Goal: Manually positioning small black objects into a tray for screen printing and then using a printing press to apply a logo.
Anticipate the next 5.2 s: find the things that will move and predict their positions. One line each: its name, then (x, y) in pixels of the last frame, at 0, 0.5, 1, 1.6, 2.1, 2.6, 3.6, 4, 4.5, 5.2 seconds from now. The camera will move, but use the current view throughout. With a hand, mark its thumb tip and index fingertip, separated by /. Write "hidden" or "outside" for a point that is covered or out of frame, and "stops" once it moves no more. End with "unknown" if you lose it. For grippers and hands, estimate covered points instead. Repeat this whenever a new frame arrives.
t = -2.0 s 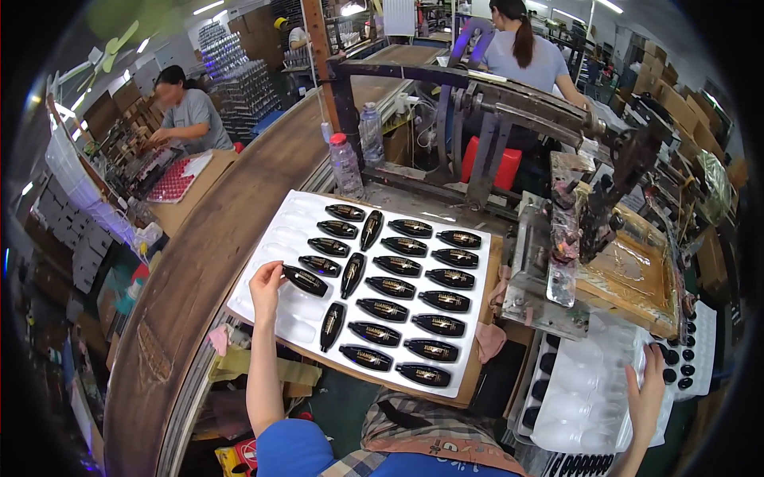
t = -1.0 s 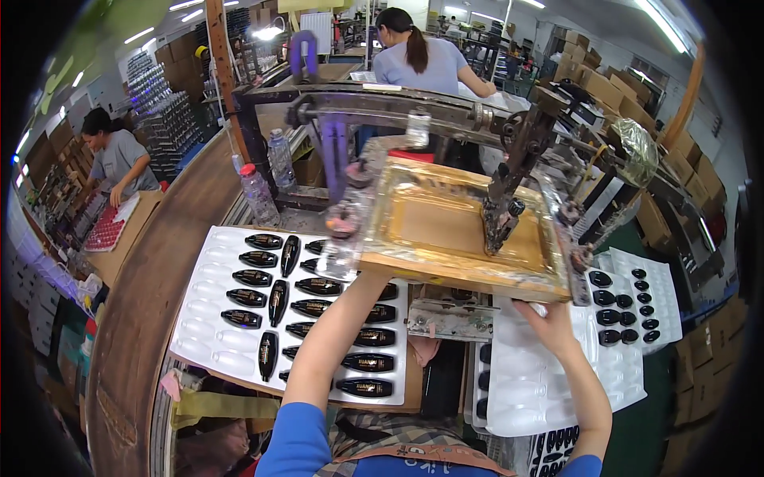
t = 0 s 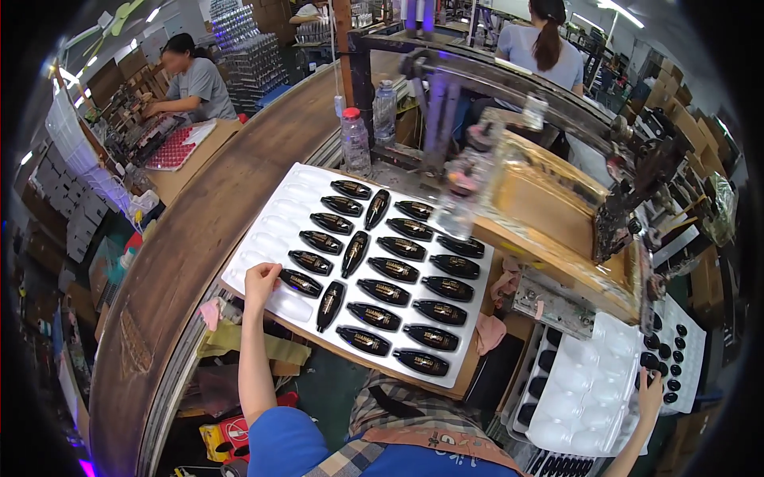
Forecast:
black oval plastic shell: hidden hidden (475, 235) (289, 303) stops
black oval plastic shell: (645, 379) (638, 347) (556, 295) hidden hidden hidden (317, 179) stops
black oval plastic shell: (649, 360) (649, 360) (649, 360) (652, 360) (655, 359) (556, 298) hidden hidden (455, 208) (305, 193)
black oval plastic shell: (652, 341) (652, 341) (652, 341) (652, 341) (652, 341) (652, 341) (659, 350) (631, 335) (558, 300) hidden
left hand: (278, 265)/(277, 272) (493, 242)/(491, 231) (466, 205)/(469, 201) (264, 285)/(264, 287) (413, 237)/(420, 229) (492, 193)/(501, 188) (304, 169)/(303, 171) (532, 209)/(539, 202) (442, 174)/(444, 168) (283, 180)/(282, 182)
right hand: (645, 372)/(655, 371) (630, 357)/(645, 336) (549, 299)/(566, 272) (650, 337)/(661, 327) (664, 352)/(664, 347) (550, 302)/(565, 275) (659, 344)/(664, 340) (618, 338)/(633, 317) (548, 305)/(556, 279) (541, 306)/(551, 286)

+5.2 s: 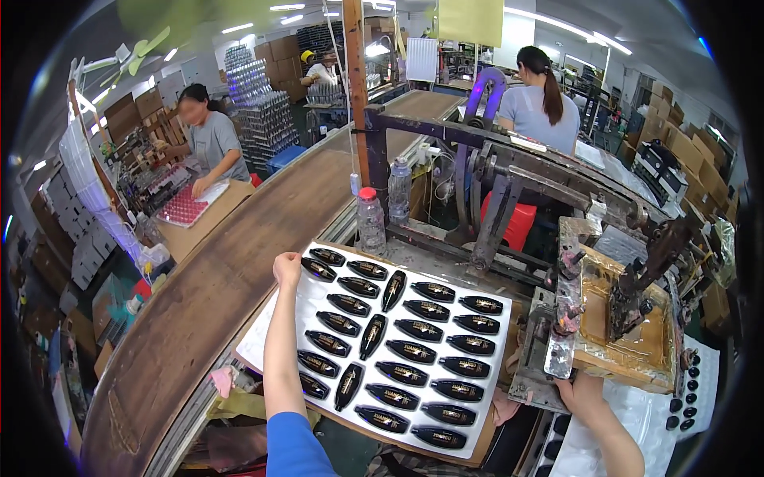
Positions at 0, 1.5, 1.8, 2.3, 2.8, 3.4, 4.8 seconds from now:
black oval plastic shell: hidden (567, 368) hidden hidden hidden (406, 288) (306, 289)
black oval plastic shell: (672, 422) (672, 422) (672, 422) (674, 416) (654, 382) hidden hidden
left hand: (296, 254)/(294, 256) (310, 390)/(277, 367) (318, 392)/(272, 372) (337, 362)/(335, 350) (531, 304)/(530, 294) (384, 255)/(386, 257) (533, 292)/(538, 284)
right hand: (554, 376)/(564, 356) (554, 373)/(573, 350) (615, 384)/(633, 360) (671, 413)/(678, 415) (639, 403)/(654, 378) (570, 382)/(581, 355) (629, 380)/(644, 355)

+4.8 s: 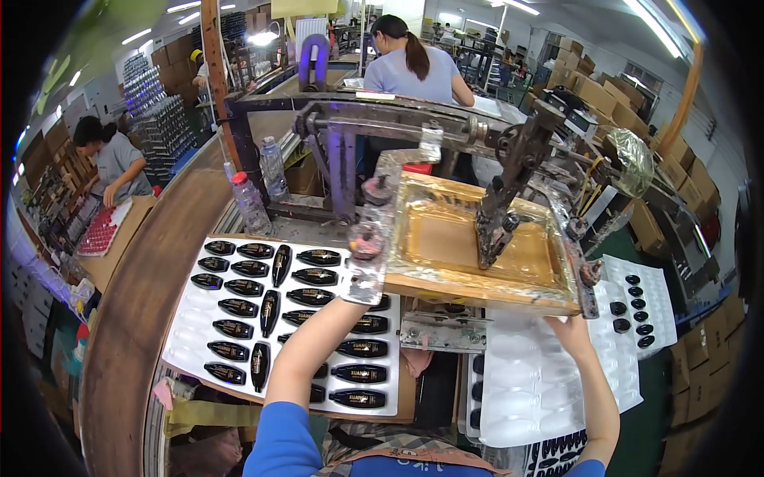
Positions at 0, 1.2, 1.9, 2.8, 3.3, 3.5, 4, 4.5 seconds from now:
black oval plastic shell: (622, 324) (622, 318) (501, 312) hidden hidden hidden (345, 270) (180, 340)
black oval plastic shell: (618, 308) (618, 308) (618, 308) (616, 301) (615, 297) (591, 301) (464, 310) hidden
left hand: (407, 239)/(412, 230) (182, 290)/(182, 287) (383, 229)/(389, 219) (175, 309)/(175, 313) (280, 268)/(279, 255) (387, 262)/(390, 243) (332, 240)/(335, 228) (160, 327)/(159, 323)
right hand: (545, 309)/(555, 281) (621, 316)/(629, 312) (488, 308)/(496, 282) (606, 289)/(620, 284) (615, 294)/(617, 287) (571, 313)/(578, 295) (454, 314)/(463, 292) (549, 341)/(559, 306)

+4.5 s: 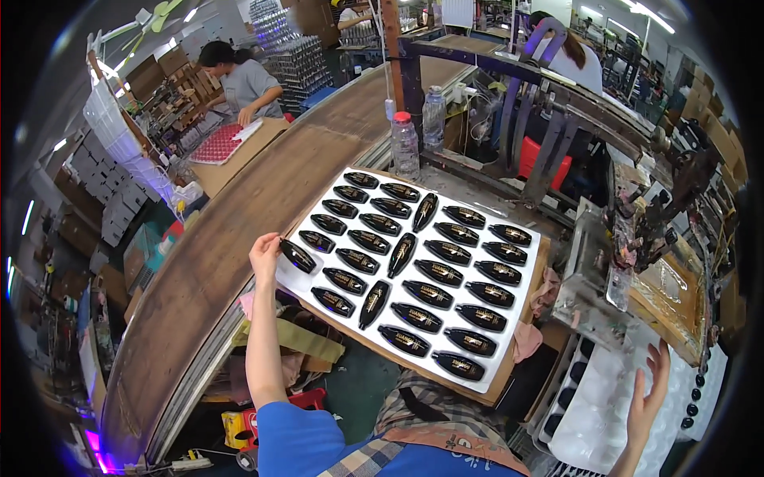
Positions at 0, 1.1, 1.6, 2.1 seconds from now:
left hand: (277, 237)/(277, 233) (536, 250)/(540, 235) (524, 194)/(525, 185) (257, 253)/(258, 250)
right hand: (642, 373)/(662, 344) (593, 446)/(608, 413) (518, 420)/(486, 410) (483, 406)/(473, 396)

